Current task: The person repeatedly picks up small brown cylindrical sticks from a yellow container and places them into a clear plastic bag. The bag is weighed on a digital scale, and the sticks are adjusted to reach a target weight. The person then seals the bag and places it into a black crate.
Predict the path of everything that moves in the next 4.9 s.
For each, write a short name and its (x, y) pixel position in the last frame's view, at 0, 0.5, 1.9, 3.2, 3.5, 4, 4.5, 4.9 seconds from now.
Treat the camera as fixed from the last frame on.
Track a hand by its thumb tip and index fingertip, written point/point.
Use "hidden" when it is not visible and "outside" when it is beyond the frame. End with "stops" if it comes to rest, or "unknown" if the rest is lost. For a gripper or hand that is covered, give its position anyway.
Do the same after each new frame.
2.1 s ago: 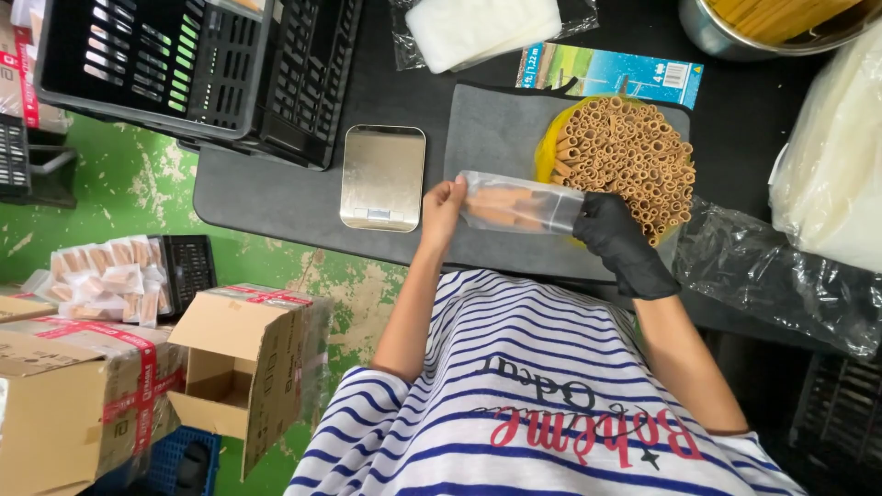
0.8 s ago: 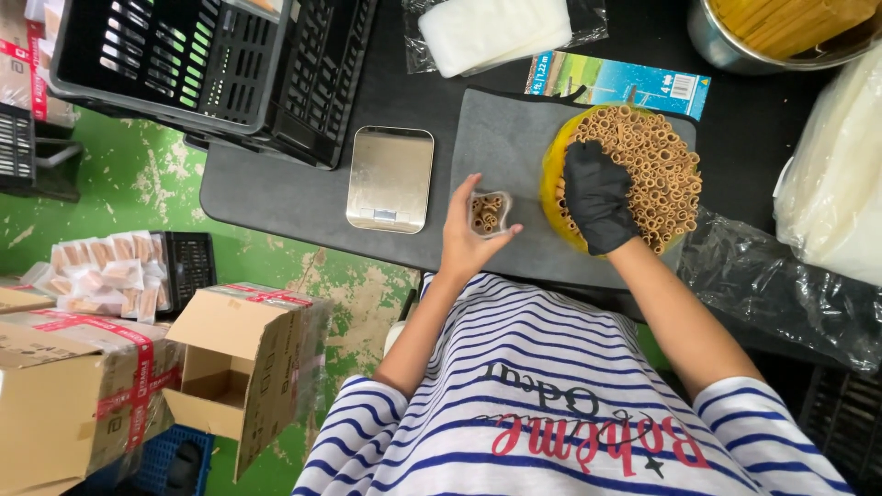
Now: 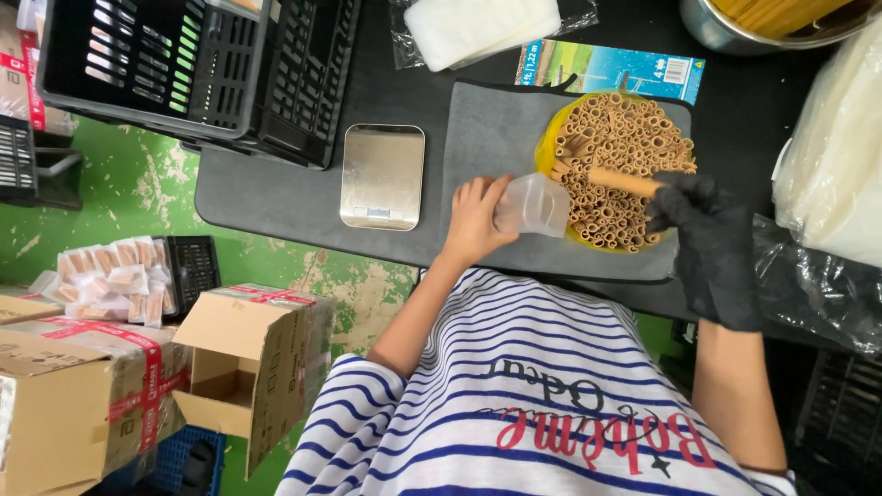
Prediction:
clear plastic zip bag: (531, 207) (540, 210) (510, 213) (512, 223) (521, 221) (521, 221) (508, 211) (497, 206)
cinnamon stick: (624, 182) (554, 216) hidden hidden hidden hidden hidden hidden
left hand: (517, 233)/(511, 180) (511, 234)/(541, 171) (445, 161)/(458, 158) (460, 161)/(478, 154) (478, 168)/(490, 161) (475, 175)/(461, 154) (519, 249)/(516, 162) (519, 238)/(520, 177)
right hand: (663, 197)/(666, 183) (577, 218)/(582, 204) (563, 245)/(561, 227) (542, 281)/(559, 276) (569, 257)/(595, 248) (548, 248)/(561, 236) (536, 217)/(530, 195) (542, 224)/(546, 216)

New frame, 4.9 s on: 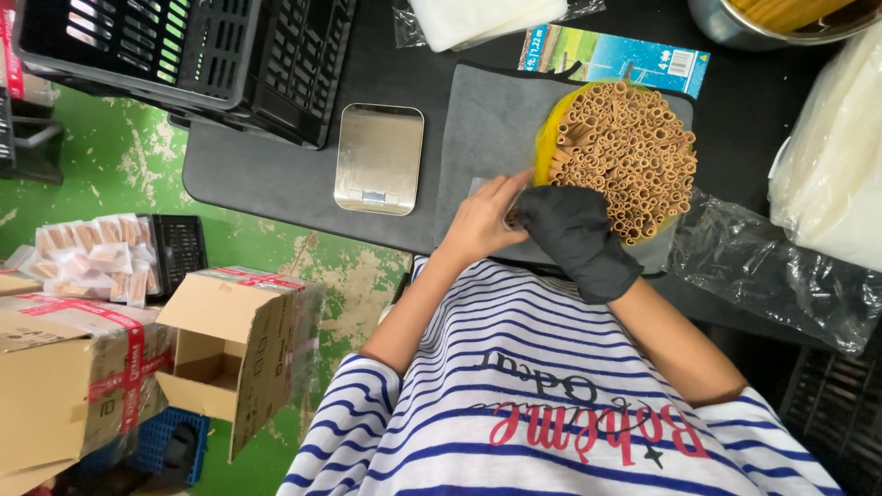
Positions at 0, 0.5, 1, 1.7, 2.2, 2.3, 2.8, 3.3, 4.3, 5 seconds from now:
clear plastic zip bag: (502, 201) (501, 202) (492, 204) (494, 206) (496, 207) (498, 206) (508, 208) (359, 132) stops
cinnamon stick: hidden hidden hidden hidden hidden hidden (515, 203) (624, 156) (644, 168) (634, 173)
left hand: (526, 236)/(531, 174) (537, 243)/(542, 168) (536, 239)/(536, 159) (524, 236)/(505, 157) (528, 236)/(505, 155) (523, 235)/(508, 153) (526, 232)/(503, 154) (402, 127)/(301, 114) (347, 213)/(259, 228) (342, 210)/(260, 219)
right hand: (545, 221)/(548, 213) (546, 219)/(558, 215) (527, 211)/(548, 209) (518, 217)/(514, 193) (522, 221)/(531, 198) (527, 222)/(535, 203) (508, 221)/(521, 190) (653, 165)/(671, 163) (647, 181)/(650, 169) (619, 167)/(619, 153)

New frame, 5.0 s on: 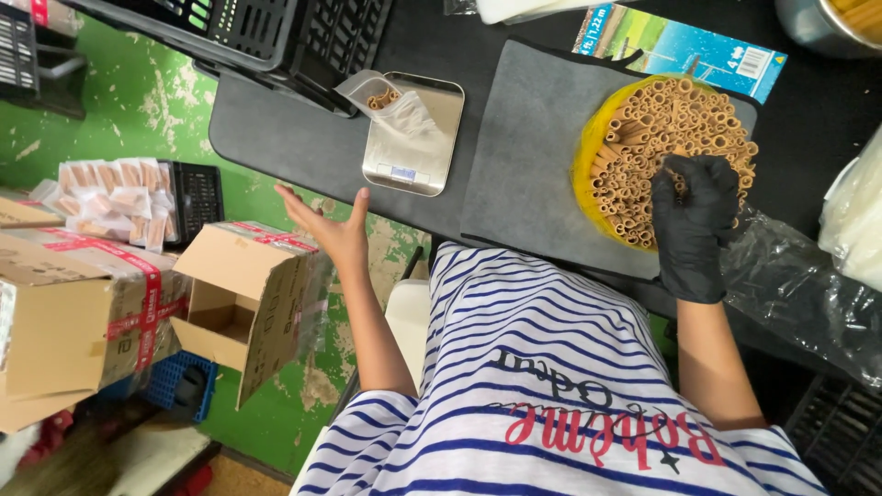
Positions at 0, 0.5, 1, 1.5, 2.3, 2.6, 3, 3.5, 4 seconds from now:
clear plastic zip bag: (393, 110) (393, 110) (393, 110) (390, 108) (394, 102) (392, 106) (521, 159) (551, 181) (552, 180)
left hand: (362, 187)/(276, 188) (399, 147)/(307, 124) (411, 110)/(304, 98) (431, 101)/(313, 92) (431, 86)/(308, 94) (430, 86)/(319, 90) (550, 181)/(492, 114) (575, 210)/(530, 132) (578, 211)/(533, 134)
right hand: (665, 173)/(668, 158) (747, 186)/(750, 181) (709, 254)/(709, 246) (646, 242)/(649, 231) (694, 256)/(697, 251) (713, 259)/(721, 256) (739, 246)/(739, 250) (706, 212)/(719, 216) (715, 223)/(717, 221)

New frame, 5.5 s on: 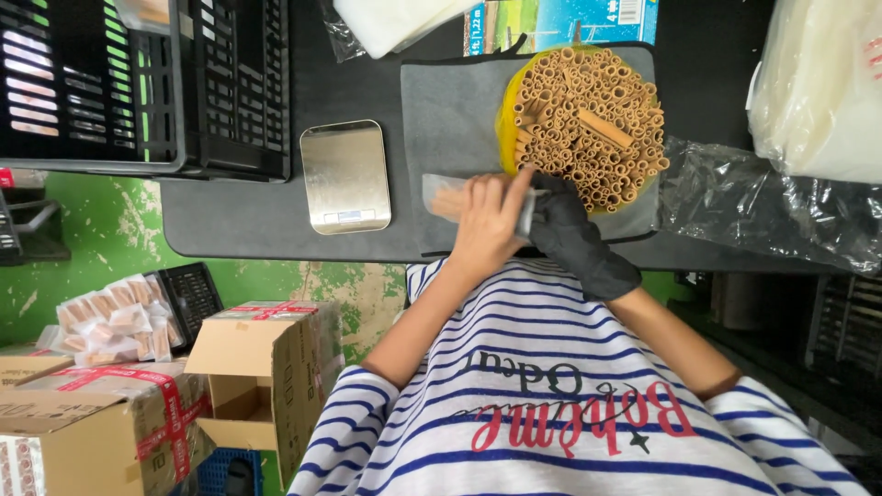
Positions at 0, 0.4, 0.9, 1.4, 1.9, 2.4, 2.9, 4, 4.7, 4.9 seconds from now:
clear plastic zip bag: (471, 203) (324, 193) (319, 195) (319, 195) (319, 195) (319, 195) (383, 180) (459, 211) (412, 241) (185, 190)
left hand: (526, 221)/(533, 170) (367, 178)/(266, 164) (356, 222)/(256, 236) (352, 244)/(272, 258) (305, 251)/(231, 276) (320, 237)/(249, 223) (398, 167)/(376, 168) (471, 207)/(458, 219) (387, 250)/(375, 255) (123, 240)/(142, 250)
right hand: (517, 205)/(521, 185) (642, 157)/(658, 145) (621, 112)/(629, 112) (578, 81)/(589, 97) (556, 111)/(553, 100) (566, 107)/(574, 100) (437, 203)/(433, 102) (476, 216)/(469, 200) (449, 235)/(453, 207) (497, 183)/(482, 152)

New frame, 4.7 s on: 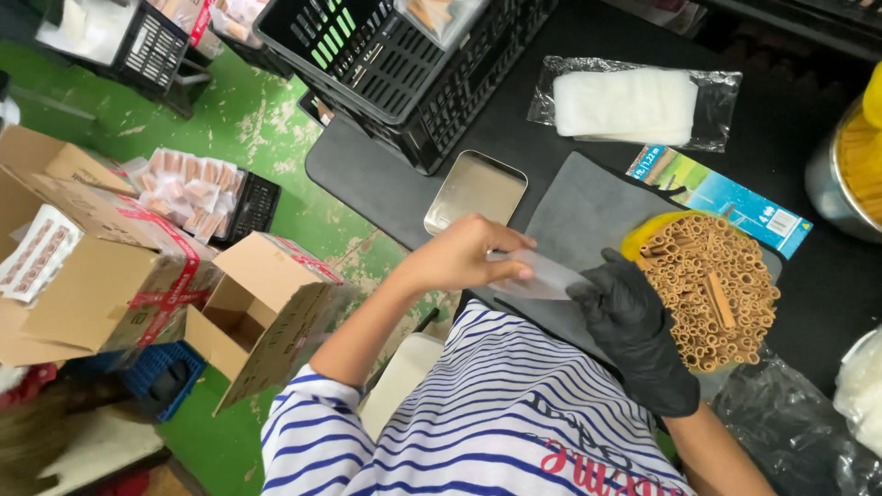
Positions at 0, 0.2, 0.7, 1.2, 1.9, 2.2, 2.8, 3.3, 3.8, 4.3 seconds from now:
clear plastic zip bag: (537, 277) (460, 143) (395, 6) outside outside stops
clear plastic zip bag: hidden hidden hidden hidden (602, 74) (602, 74) (647, 205) (587, 216) (573, 227) (557, 229)
left hand: (532, 270)/(518, 268) (408, 147)/(413, 161) outside outside (566, 112)/(564, 85) (562, 94)/(555, 96) (606, 189)/(630, 146) (575, 264)/(578, 263) (592, 275)/(580, 282) (588, 254)/(576, 268)
right hand: (570, 291)/(586, 272) (640, 277)/(642, 247) (676, 307)/(668, 304) (696, 302)/(689, 295) (696, 303)/(692, 294) (692, 299)/(692, 290) (667, 196)/(666, 212) (607, 258)/(606, 248) (571, 294)/(577, 273) (588, 275)/(596, 254)

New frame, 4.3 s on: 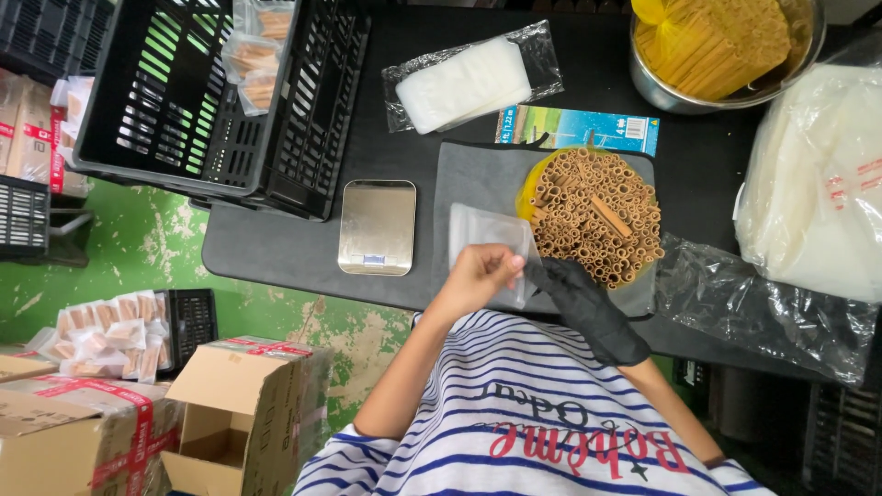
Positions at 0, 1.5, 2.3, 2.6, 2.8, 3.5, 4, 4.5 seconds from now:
clear plastic zip bag: (491, 248) (469, 224) (553, 218) (553, 218) (554, 222) (549, 228) (546, 237) (519, 244)
left hand: (526, 259)/(522, 275) (518, 269)/(512, 269) (490, 204)/(484, 178) (488, 202)/(476, 180) (487, 202)/(479, 187) (482, 203)/(475, 189) (475, 211)/(475, 214) (468, 219)/(466, 223)
right hand: (535, 275)/(533, 255) (522, 275)/(510, 248) (576, 258)/(589, 246) (572, 256)/(590, 241) (564, 256)/(584, 239) (564, 271)/(579, 255) (559, 273)/(572, 259) (541, 286)/(558, 283)

